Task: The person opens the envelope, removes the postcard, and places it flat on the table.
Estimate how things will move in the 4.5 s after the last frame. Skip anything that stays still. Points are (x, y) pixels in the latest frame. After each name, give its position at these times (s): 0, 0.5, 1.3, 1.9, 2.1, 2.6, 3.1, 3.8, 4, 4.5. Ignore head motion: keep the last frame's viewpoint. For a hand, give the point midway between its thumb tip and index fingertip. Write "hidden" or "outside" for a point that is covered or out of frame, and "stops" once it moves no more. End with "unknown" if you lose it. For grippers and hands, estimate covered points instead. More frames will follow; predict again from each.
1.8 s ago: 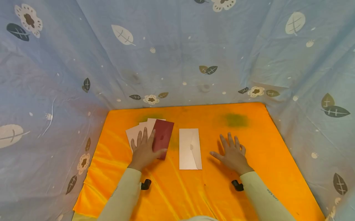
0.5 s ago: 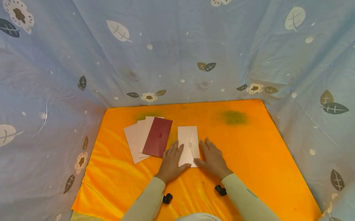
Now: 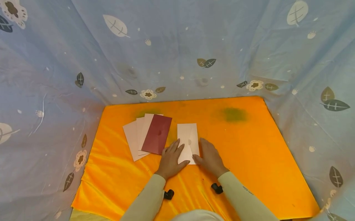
right hand: (198, 148) (195, 150) (195, 151) (195, 150) (196, 150) (197, 149) (200, 149) (206, 148) stops

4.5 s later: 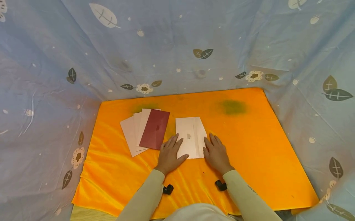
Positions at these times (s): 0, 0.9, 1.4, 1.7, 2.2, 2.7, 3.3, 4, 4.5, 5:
left hand: (186, 148) (193, 143) stops
right hand: (206, 144) (206, 143) (206, 143) (206, 143) (206, 143) (206, 144) (205, 143) (201, 144) (198, 146) (198, 147)

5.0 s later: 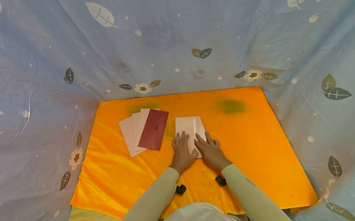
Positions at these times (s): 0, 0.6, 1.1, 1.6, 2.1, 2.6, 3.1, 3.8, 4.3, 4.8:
right hand: (198, 146) (199, 145) (198, 145) (201, 144) (203, 141) (204, 140) (207, 138) (209, 135) stops

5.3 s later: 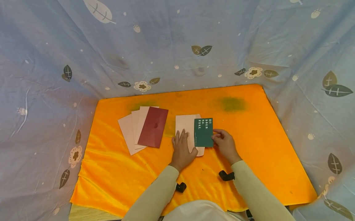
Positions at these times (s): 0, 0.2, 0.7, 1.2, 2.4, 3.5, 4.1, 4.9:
green postcard with white text: (204, 133) (205, 132) (211, 130) (219, 130) (223, 134) stops
right hand: (214, 134) (216, 133) (223, 132) (232, 131) (237, 136) (236, 134) (223, 136) (205, 142)

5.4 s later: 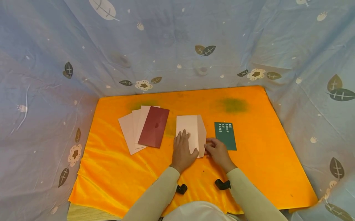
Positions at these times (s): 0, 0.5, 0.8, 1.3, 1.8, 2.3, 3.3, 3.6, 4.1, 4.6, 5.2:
pale pink envelope: (190, 136) (188, 132) (190, 124) (191, 114) (190, 108) stops
dark red envelope: (154, 127) (154, 127) (154, 127) (154, 127) (154, 127) (154, 127) (154, 127) (154, 128) (152, 128) (151, 127) (163, 131)
left hand: (194, 142) (193, 139) (190, 133) (184, 123) (184, 121) (170, 126) (150, 131) (148, 133) (148, 133) (145, 130) (154, 132)
right hand: (206, 143) (205, 139) (207, 132) (205, 120) (204, 113) (205, 113) (215, 132) (222, 136) (226, 138) stops

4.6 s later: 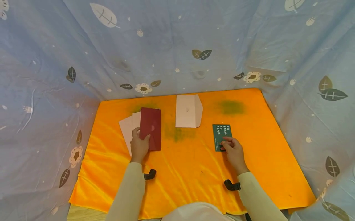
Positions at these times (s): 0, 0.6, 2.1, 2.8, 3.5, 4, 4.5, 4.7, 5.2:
dark red envelope: (150, 129) (162, 132) (182, 149) stops
left hand: (145, 132) (154, 134) (175, 154) (184, 151) stops
right hand: (225, 140) (225, 140) (224, 141) (215, 143) (191, 155) (187, 157) unknown

